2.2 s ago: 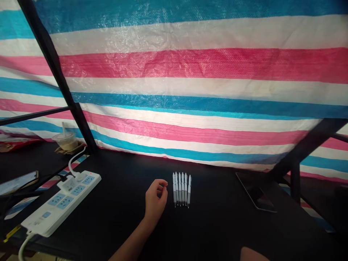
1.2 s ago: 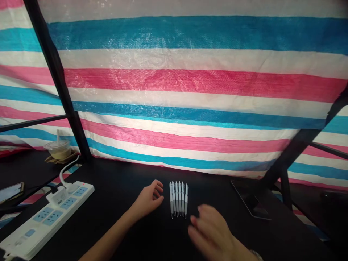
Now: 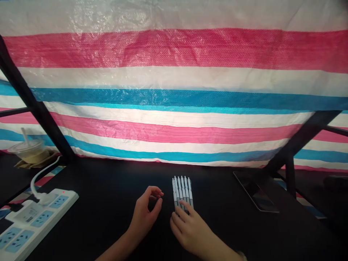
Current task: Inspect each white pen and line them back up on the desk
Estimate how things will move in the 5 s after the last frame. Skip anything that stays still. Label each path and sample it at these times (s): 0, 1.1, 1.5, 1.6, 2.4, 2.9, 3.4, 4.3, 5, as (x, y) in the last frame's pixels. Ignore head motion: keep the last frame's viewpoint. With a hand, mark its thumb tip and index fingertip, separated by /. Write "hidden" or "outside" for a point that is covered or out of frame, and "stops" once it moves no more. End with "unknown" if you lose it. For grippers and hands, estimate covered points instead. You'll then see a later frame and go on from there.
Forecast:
white pen with grey grip: (175, 196) (168, 207) (167, 208) (167, 209) (166, 209) (165, 209) (165, 211) (161, 211) (166, 214)
left hand: (160, 198)/(162, 195) (167, 200)/(170, 198) (167, 199)/(169, 197) (167, 198)/(168, 196) (166, 198)/(167, 195) (165, 198)/(167, 195) (164, 197)/(165, 195) (155, 187)/(155, 186) (167, 202)/(166, 203)

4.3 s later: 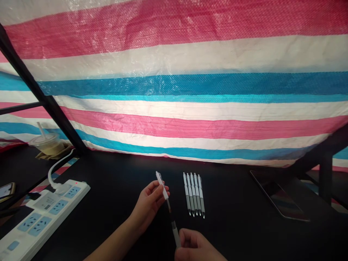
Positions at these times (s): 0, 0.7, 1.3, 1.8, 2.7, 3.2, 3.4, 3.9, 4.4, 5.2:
white pen with grey grip: (170, 211) (175, 215) (176, 213) (177, 212) (176, 210) (176, 209) (177, 209) (177, 211) (176, 216) (174, 213)
left hand: (164, 184)/(164, 183) (177, 202)/(175, 202) (176, 201)/(178, 200) (176, 201)/(177, 198) (175, 199)/(175, 196) (174, 198)/(176, 194) (175, 199)/(178, 194) (176, 200)/(178, 196) (178, 204)/(175, 184) (175, 199)/(170, 180)
right hand: (175, 258)/(183, 248) (176, 250)/(183, 245) (181, 229)/(175, 241) (181, 227)/(175, 233) (182, 224)/(174, 238) (182, 223)/(178, 236) (184, 221)/(179, 243) (183, 224)/(179, 248) (187, 216)/(167, 228) (187, 214)/(167, 230)

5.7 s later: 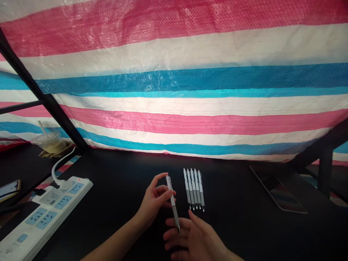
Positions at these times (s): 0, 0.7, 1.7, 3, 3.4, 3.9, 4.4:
white pen with grey grip: (173, 204) (170, 199) (179, 188) stops
white pen with grey grip: (187, 189) (187, 189) (188, 193) (177, 208) (173, 206) stops
left hand: (173, 190)/(167, 173) (169, 185)/(164, 170) (178, 189)/(176, 172) (170, 194)/(170, 193) (167, 189)/(168, 186) stops
right hand: (187, 207)/(167, 223) (187, 210)/(167, 225) (191, 213)/(181, 216) (181, 223)/(181, 229) (183, 217)/(181, 230) (182, 222)/(182, 232) (182, 221)/(178, 234)

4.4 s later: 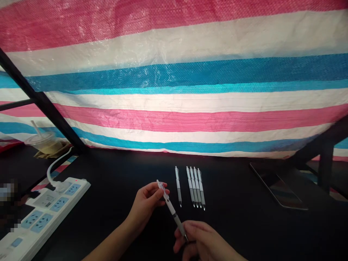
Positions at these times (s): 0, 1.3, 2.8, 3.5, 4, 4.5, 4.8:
white pen with grey grip: (171, 208) (167, 206) (174, 207) (174, 206) (175, 208) (174, 209) (174, 215)
left hand: (165, 189)/(167, 185) (151, 175)/(154, 173) (166, 191)/(168, 188) (167, 191)/(169, 188) (167, 191)/(171, 187) (168, 189)/(171, 179) (174, 192)/(171, 182)
right hand: (183, 222)/(178, 235) (180, 238)/(188, 236) (183, 216)/(184, 233) (183, 217)/(183, 230) (183, 218)/(185, 240) (186, 216)/(176, 235) (189, 209)/(170, 224)

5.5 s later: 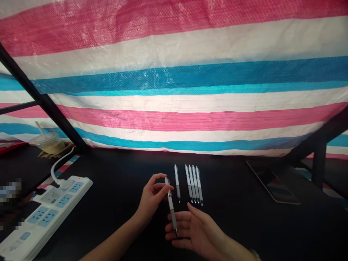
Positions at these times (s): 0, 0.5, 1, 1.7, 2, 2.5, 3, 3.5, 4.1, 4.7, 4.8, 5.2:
white pen with grey grip: (171, 206) (171, 206) (170, 207) (173, 184) (175, 184) stops
white pen with grey grip: (189, 183) (189, 183) (189, 183) (189, 183) (189, 183) (189, 183) (188, 193) (194, 198) (176, 206) (177, 207) (177, 207) (173, 209)
left hand: (170, 185)/(167, 177) (169, 184)/(166, 178) (168, 185)/(166, 178) (174, 169)/(171, 163) (175, 172)/(172, 163) (170, 187)/(168, 179) (159, 183)/(158, 177) (164, 185)/(166, 181) (168, 186)/(170, 183) (168, 189)/(168, 188) (167, 188)/(167, 188) (164, 186)/(165, 186)
right hand: (187, 202)/(170, 219) (187, 202)/(170, 219) (187, 202)/(170, 220) (185, 236)/(171, 227) (185, 236)/(173, 229) (189, 207)/(183, 201) (187, 216)/(182, 217) (215, 204)/(213, 204) (183, 219)/(176, 230) (180, 220)/(183, 229) (180, 221)/(182, 225) (182, 217)/(180, 231)

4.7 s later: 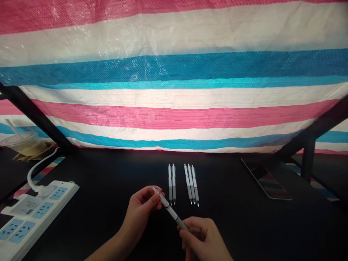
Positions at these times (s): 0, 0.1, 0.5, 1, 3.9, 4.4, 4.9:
left hand: (162, 192)/(162, 191) (161, 191)/(161, 190) (157, 189)/(159, 189) (158, 188)/(160, 188) (154, 188)/(158, 193) stops
right hand: (175, 227)/(178, 234) (175, 227)/(177, 230) (177, 222)/(175, 237) (177, 223)/(175, 237) (181, 220)/(180, 234) (181, 220)/(180, 229) (178, 225)/(180, 231)

